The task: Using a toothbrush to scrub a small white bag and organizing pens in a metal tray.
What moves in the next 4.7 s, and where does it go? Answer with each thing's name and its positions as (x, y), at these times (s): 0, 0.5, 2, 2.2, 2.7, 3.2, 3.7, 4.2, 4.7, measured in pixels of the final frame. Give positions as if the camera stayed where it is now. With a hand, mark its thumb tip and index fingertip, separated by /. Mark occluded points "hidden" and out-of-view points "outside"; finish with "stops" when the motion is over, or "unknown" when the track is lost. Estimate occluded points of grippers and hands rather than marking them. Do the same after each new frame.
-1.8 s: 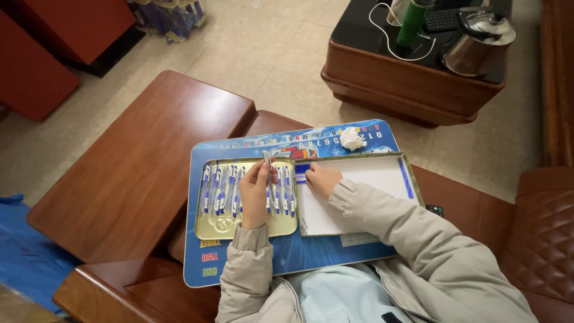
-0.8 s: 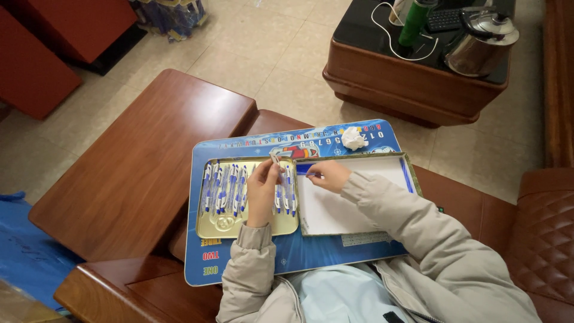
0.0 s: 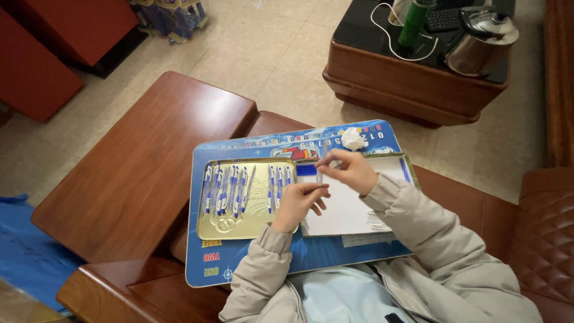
clear and white pen barrel: (320, 166) (380, 134) (386, 209) stops
thin blue ink refill: hidden (325, 174) (337, 189) (333, 186) (289, 156) (283, 156) (281, 153) stops
thin blue poking rod: (330, 163) hidden (370, 179) (366, 173) (311, 196) (305, 198) (305, 204) stops
left hand: (325, 191)/(328, 187) (325, 190)/(328, 186) (328, 200)/(329, 197) (320, 197)/(322, 193) (287, 175)/(286, 175) (283, 171)/(283, 171) (281, 170)/(282, 170) stops
right hand: (316, 168)/(319, 165) (379, 147)/(376, 131) (357, 182)/(352, 166) (352, 178)/(350, 171) (311, 201)/(308, 200) (301, 205)/(299, 198) (301, 211)/(302, 204) (301, 214)/(302, 206) (302, 217)/(300, 208)

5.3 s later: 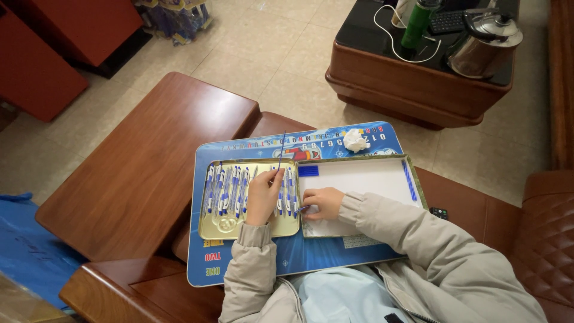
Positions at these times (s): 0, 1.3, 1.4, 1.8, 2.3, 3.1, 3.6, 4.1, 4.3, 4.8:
blue and white pen: (250, 187) (250, 187) (250, 187) (250, 187) (250, 187) (255, 180) (266, 178) (316, 181) (315, 181) (321, 182)
thin blue ink refill: (282, 153) (404, 170) (405, 170) (405, 168) (408, 180) stops
thin blue poking rod: (307, 208) (396, 168) (396, 168) (395, 168) hidden hidden hidden (359, 199) (355, 200) (352, 194)
left hand: (282, 172)/(283, 173) (314, 189)/(318, 186) (314, 189)/(317, 186) (313, 189)/(315, 186) (280, 181)/(281, 178) (271, 190)/(268, 189) (267, 187)/(261, 189) (316, 182)/(318, 173) (316, 181)/(318, 174) (321, 182)/(321, 177)
right hand: (303, 218)/(303, 209) (394, 177)/(401, 179) (393, 179)/(403, 184) (396, 176)/(412, 162) (401, 172)/(417, 153) (399, 163)/(413, 146) (407, 153)/(406, 145) (340, 188)/(333, 182) (335, 191)/(328, 185) (333, 186)/(328, 183)

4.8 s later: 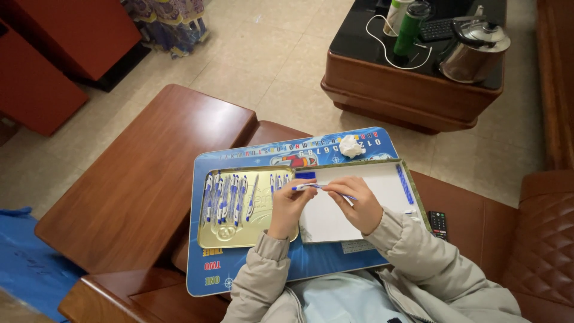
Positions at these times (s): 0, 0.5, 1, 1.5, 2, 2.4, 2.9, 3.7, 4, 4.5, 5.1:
blue and white pen: (313, 187) (310, 197) (319, 198) (325, 216) (279, 191) (265, 188) (267, 187) (280, 179) (287, 170) (308, 165) (373, 150)
blue pen plunger: hidden hidden hidden (333, 198) (324, 182) (318, 183) (304, 181) hidden hidden hidden (304, 183)
thin blue poking rod: (348, 199) (353, 183) (353, 177) (346, 185) (345, 178) (321, 189) (304, 189) (305, 190) (302, 184) (327, 159) (377, 143)
left hand: (317, 188)/(317, 183) (322, 200)/(318, 191) (325, 200)/(323, 195) (334, 217)/(331, 217) (275, 182)/(281, 194) (258, 174)/(270, 175) (261, 174)/(275, 174) (271, 173)/(268, 161) (277, 172)/(272, 168) (312, 187)/(312, 181) (306, 184)/(308, 179)
right hand: (329, 192)/(324, 189) (334, 187)/(326, 193) (345, 174)/(328, 171) (333, 189)/(332, 190) (332, 187)/(332, 179) (323, 192)/(324, 188) (305, 192)/(308, 183) (306, 196)/(303, 188) (304, 184)/(291, 177) (305, 164)/(304, 161) (368, 153)/(364, 144)

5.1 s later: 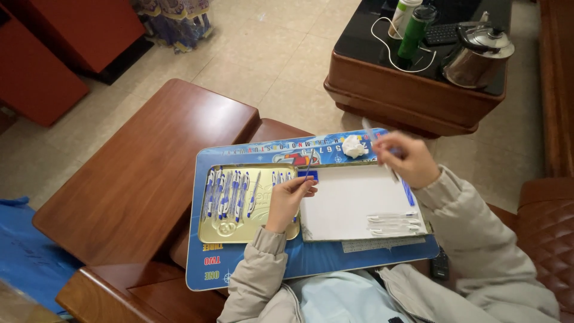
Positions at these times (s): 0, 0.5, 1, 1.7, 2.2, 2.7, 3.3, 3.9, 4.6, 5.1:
blue and white pen: (381, 151) (389, 214) stops
thin blue ink refill: (309, 165) (305, 161) (305, 160) (334, 185) (303, 168) (306, 166) (305, 168) (325, 178) (399, 172) (401, 172)
thin blue poking rod: (384, 144) (393, 204) (395, 211) (364, 177) (319, 209) (310, 219) (311, 219) (337, 180) (392, 171) (393, 173)
left hand: (310, 183)/(313, 177) (307, 179)/(310, 175) (306, 179)/(311, 175) (318, 198)/(323, 192) (296, 184)/(300, 177) (298, 183)/(301, 177) (297, 182)/(301, 177) (312, 190)/(318, 184) (308, 188)/(313, 185) (302, 186)/(305, 183)
right hand: (374, 153)/(371, 144) (387, 214)/(390, 212) (395, 229)/(397, 226) (347, 180)/(344, 175) (310, 222)/(306, 219) (308, 231)/(304, 231) (308, 232)/(305, 230) (324, 178)/(319, 182) (389, 178)/(395, 181) (396, 179)/(408, 165)

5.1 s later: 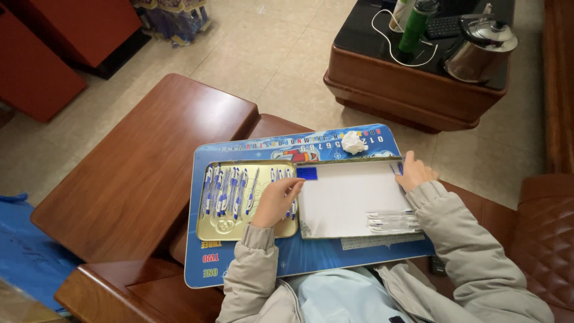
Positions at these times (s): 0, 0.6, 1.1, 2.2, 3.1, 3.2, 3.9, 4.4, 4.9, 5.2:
blue and white pen: (252, 192) (252, 192) (247, 191) (317, 187) (327, 190) (328, 190) (332, 198) (340, 212) (337, 221) (346, 242)
thin blue ink refill: (401, 170) (404, 184) (404, 184) (404, 184) (404, 184) (404, 184) (404, 184) (404, 184) hidden hidden
blue pen plunger: hidden hidden hidden hidden hidden hidden hidden (354, 202) (337, 191) (322, 189)
thin blue poking rod: (393, 170) hidden hidden (355, 193) (358, 205) (355, 207) (369, 195) (378, 188) (354, 185) (332, 185)
left hand: (301, 184)/(305, 181) (267, 187)/(264, 186) (262, 192)/(254, 186) (318, 190)/(317, 174) (321, 183)/(320, 176) (324, 186)/(321, 176) (340, 202)/(334, 193) (345, 211)/(350, 220) (343, 219)/(342, 235) (348, 241)/(346, 254)
right hand: (396, 176)/(409, 162) (397, 175)/(411, 154) (400, 168)/(412, 151) (347, 193)/(339, 189) (342, 196)/(335, 191) (338, 198)/(332, 192) (362, 186)/(351, 198) (363, 192)/(358, 195) (347, 192)/(340, 183) (328, 191)/(331, 188)

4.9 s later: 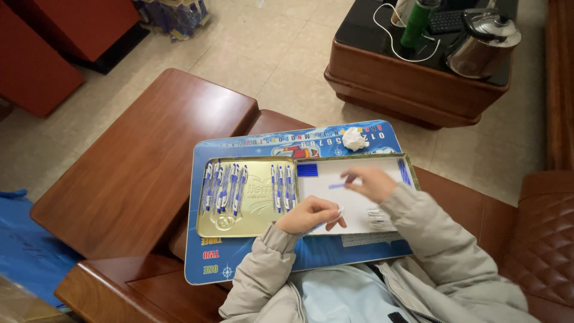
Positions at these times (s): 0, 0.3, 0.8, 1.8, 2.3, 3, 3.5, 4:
blue and white pen: (336, 214) (345, 235) (345, 237) (320, 169) (349, 152) (389, 190) (388, 210) (386, 210)
thin blue ink refill: hidden hidden hidden hidden (333, 175) (321, 169) (311, 147) (310, 155)
blue pen plunger: (336, 186) (321, 183) (306, 173) (307, 174) (308, 174) (308, 174) (308, 174) hidden
thin blue poking rod: (353, 179) (332, 179) (306, 159) (352, 174) (363, 148) (388, 188) (393, 206) (392, 195)
left hand: (342, 213)/(341, 229) (347, 235)/(344, 248) (347, 235)/(349, 247) (300, 167)/(297, 162) (327, 183)/(328, 181) (316, 177)/(320, 177) (300, 170)/(305, 172) (304, 171)/(308, 173)
right hand: (346, 186)/(340, 177) (327, 185)/(331, 182) (311, 172)/(314, 167) (345, 181)/(336, 169) (348, 154)/(346, 145) (384, 198)/(386, 191) (394, 220)/(397, 217) (390, 203)/(390, 201)

